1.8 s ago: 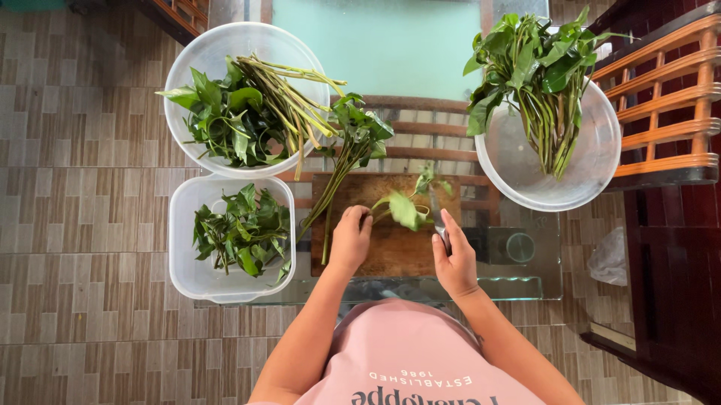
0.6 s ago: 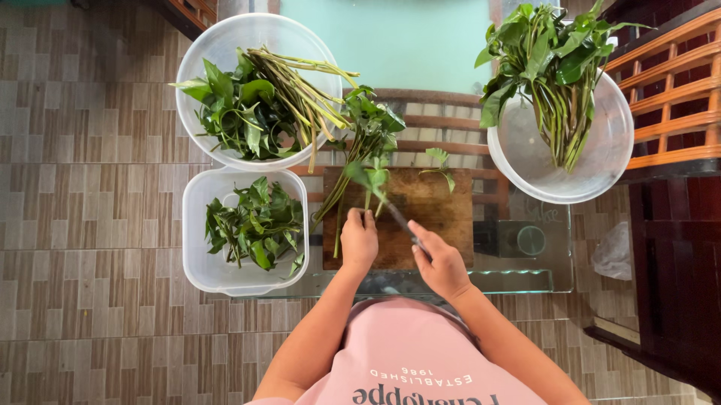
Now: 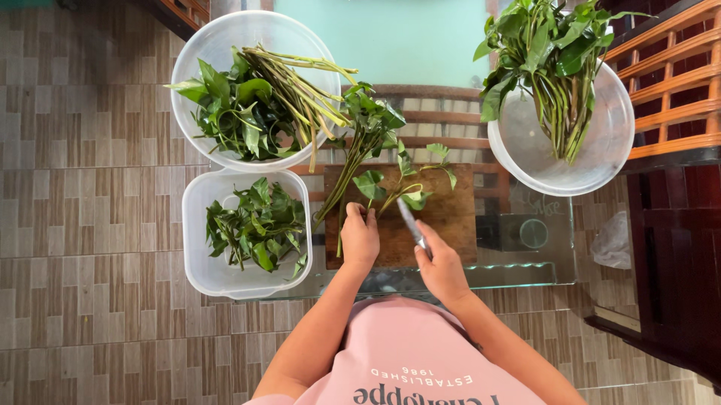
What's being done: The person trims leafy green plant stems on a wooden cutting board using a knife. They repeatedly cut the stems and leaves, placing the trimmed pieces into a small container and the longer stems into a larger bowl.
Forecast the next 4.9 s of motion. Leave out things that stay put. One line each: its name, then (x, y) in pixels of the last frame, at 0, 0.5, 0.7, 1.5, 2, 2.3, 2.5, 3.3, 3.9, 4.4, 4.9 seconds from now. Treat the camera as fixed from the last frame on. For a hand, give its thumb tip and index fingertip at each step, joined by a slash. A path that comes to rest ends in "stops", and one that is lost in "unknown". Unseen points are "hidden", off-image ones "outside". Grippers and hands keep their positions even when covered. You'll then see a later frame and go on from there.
small kitchen knife: (415, 230) (415, 233) (413, 233) (406, 229) (398, 225) (414, 233) (409, 240) (394, 236) (430, 221) (386, 231) (384, 218)
green stem with a few leaves: (383, 202) (387, 205) (388, 209) (388, 211) (380, 213) (389, 210) (390, 211) (391, 201) (388, 207) (371, 216) (358, 217)
left hand: (372, 210)/(362, 211) (375, 210)/(366, 213) (378, 210)/(368, 213) (378, 240)/(377, 212) (372, 241)/(366, 237) (378, 234)/(374, 228) (379, 232)/(376, 225) (387, 216)/(382, 211) (376, 224)/(375, 222) (362, 233)/(363, 231) (352, 237)/(353, 235)
right hand: (417, 246)/(418, 220) (420, 251)/(419, 224) (418, 250)/(416, 224) (417, 254)/(409, 228) (414, 259)/(403, 223) (417, 252)/(416, 225) (413, 259)/(411, 232) (410, 268)/(394, 232) (428, 240)/(432, 212) (393, 246)/(386, 219) (389, 235)/(386, 208)

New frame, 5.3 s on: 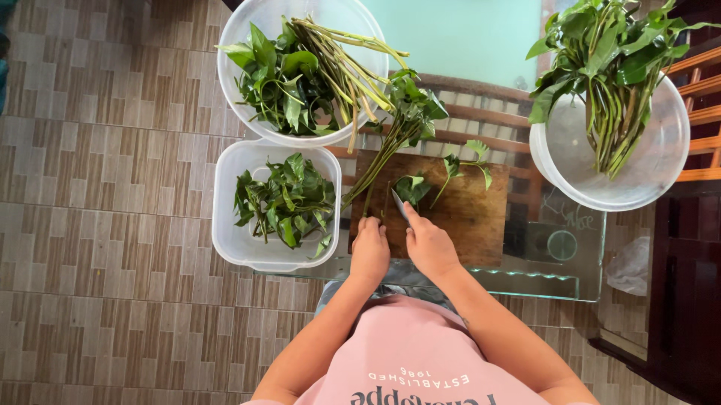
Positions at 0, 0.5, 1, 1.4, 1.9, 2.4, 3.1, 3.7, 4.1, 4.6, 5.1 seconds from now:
small kitchen knife: (402, 208) (410, 206) (487, 191) (483, 162) (492, 159) (378, 177) (383, 166) (418, 159) (362, 9) (482, 100) (442, 181)
green stem with a few leaves: (385, 202) (383, 196) (382, 201) (382, 201) (382, 201) (382, 201) (382, 201) (401, 175) (336, 30) hidden hidden
leafy green sprig: (399, 132) (399, 132) (399, 132) (399, 132) (399, 132) (399, 132) (399, 132) (395, 120) (393, 136) (411, 128) (418, 129)
left hand: (382, 227)/(378, 224) (387, 216)/(379, 211) (447, 218)/(422, 174) (441, 194)/(437, 172) (434, 188)/(429, 186) (287, 91)/(263, 72) (292, 145)/(288, 135) (369, 180)/(373, 164) (375, 191)/(369, 163) (375, 179)/(375, 174) (393, 176)/(387, 172)
right hand: (409, 231)/(406, 204) (426, 244)/(414, 204) (477, 210)/(489, 193) (480, 178)/(488, 162) (483, 179)/(489, 173) (384, 205)/(382, 193) (370, 185)/(381, 181) (388, 181)/(404, 176) (350, 43)/(363, 32) (458, 116)/(468, 121) (433, 201)/(440, 202)

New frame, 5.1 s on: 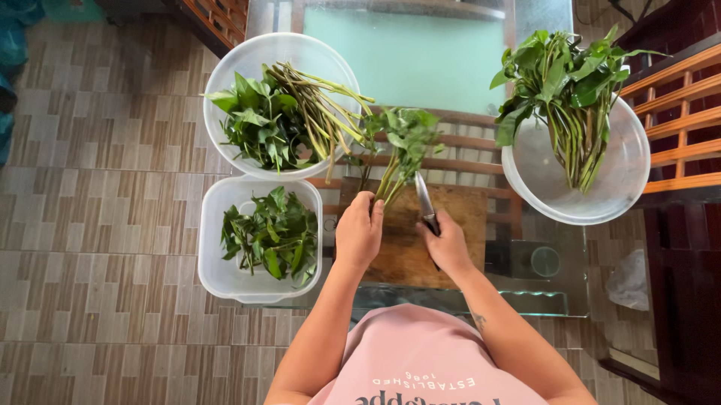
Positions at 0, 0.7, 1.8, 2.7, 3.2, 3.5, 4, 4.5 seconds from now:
small kitchen knife: (426, 205) (406, 228) (456, 247) (424, 245) (462, 245) (460, 238) (454, 231) (450, 244)
leafy green sprig: (401, 158) (414, 166) (444, 199) (429, 209) (444, 203) (442, 207) (446, 206) (436, 203)
left hand: (378, 203)/(373, 200) (378, 234)/(377, 235) (426, 238)/(423, 221) (404, 251)/(402, 243) (424, 235)/(420, 228) (421, 239)/(419, 232) (424, 238)/(421, 230) (417, 234)/(423, 240)
right hand: (419, 225)/(426, 225) (390, 199)/(392, 198) (463, 262)/(457, 255) (435, 274)/(435, 257) (467, 263)/(467, 253) (463, 250)/(460, 248) (458, 255)/(462, 245) (454, 261)/(451, 254)

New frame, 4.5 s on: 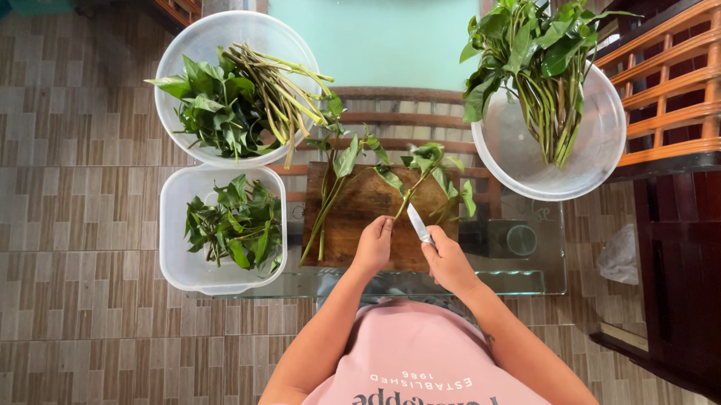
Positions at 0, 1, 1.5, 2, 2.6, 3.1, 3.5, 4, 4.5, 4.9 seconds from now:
small kitchen knife: (421, 228) (409, 235) (442, 228) (425, 229) (395, 231) (388, 227) (432, 221) (405, 227) (403, 231) (462, 213)
leafy green sprig: (413, 188) (415, 185) (403, 193) (398, 204) (383, 213) (376, 213) (388, 216) (385, 225) (324, 254) (324, 254)
left hand: (391, 219)/(397, 225) (405, 208)/(399, 202) (387, 215)/(388, 214) (383, 224)/(380, 221) (370, 233)/(367, 230) (368, 235)/(365, 225) (376, 235)/(376, 225) (377, 238)/(380, 228) (360, 219)/(354, 201) (413, 220)/(404, 201)
right hand: (425, 246)/(423, 238) (418, 256)/(417, 238) (442, 241)/(447, 232) (429, 248)/(425, 244) (402, 249)/(404, 242) (403, 256)/(400, 240) (435, 246)/(441, 236) (417, 254)/(417, 238) (414, 254)/(413, 239) (448, 227)/(464, 209)

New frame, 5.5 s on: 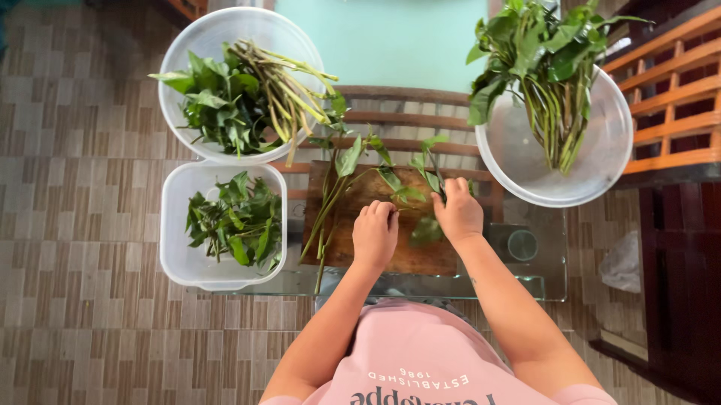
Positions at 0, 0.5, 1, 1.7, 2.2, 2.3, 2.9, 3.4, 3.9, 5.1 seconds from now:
small kitchen knife: (440, 182) (445, 181) (301, 136) (188, 62) (307, 53) (348, 100) (342, 183) (331, 127) (267, 42) (409, 209)
leafy green sprig: (322, 256) (322, 256) (322, 256) (322, 256) (322, 256) (322, 256) (333, 244) (354, 187) (278, 89) (278, 89)
forked leafy green stem: (336, 190) (336, 190) (336, 190) (336, 190) (336, 190) (336, 190) (336, 190) (335, 180) (344, 164) (396, 197)
left hand: (396, 213)/(393, 211) (339, 223)/(334, 220) (212, 232)/(195, 226) (191, 211)/(182, 204) (248, 113)/(237, 78) (250, 104)/(234, 71) (235, 110)/(211, 78) (322, 202)/(322, 194) (323, 188)/(320, 177) (381, 220)/(378, 217)
right hand: (433, 196)/(445, 187) (438, 195)/(446, 192) (301, 159)/(310, 151) (175, 80)/(208, 81) (298, 79)/(305, 78) (337, 119)/(342, 119) (325, 207)/(340, 199) (315, 151)/(324, 146) (263, 67)/(272, 59) (420, 240)/(413, 210)

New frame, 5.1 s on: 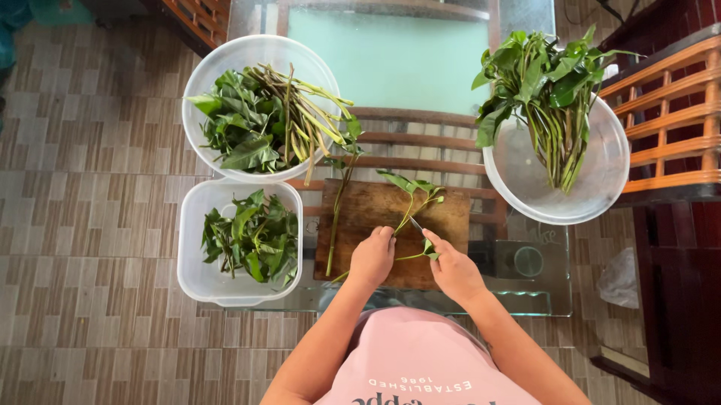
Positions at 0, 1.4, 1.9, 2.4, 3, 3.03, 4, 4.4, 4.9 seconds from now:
small kitchen knife: (421, 228) (416, 243) (401, 235) (401, 237) (419, 247) (420, 247) (386, 254) (423, 255) (442, 186)
forked leafy green stem: (407, 216) (393, 228) (385, 233) (382, 235) (381, 241) (381, 241) (380, 232) (358, 218) (357, 233)
left hand: (394, 239)/(390, 236) (379, 248)/(377, 242) (370, 264)/(364, 258) (365, 263)/(359, 257) (368, 276)/(360, 268) (367, 277)/(360, 269) (370, 262)/(368, 252) (375, 251)/(368, 236) (408, 232)/(411, 225)
right hand: (433, 259)/(426, 230) (424, 258)/(416, 235) (425, 269)/(406, 237) (428, 271)/(404, 240) (423, 265)/(419, 238) (423, 267)/(421, 239) (412, 291)/(392, 257) (425, 267)/(425, 244) (431, 209)/(444, 191)

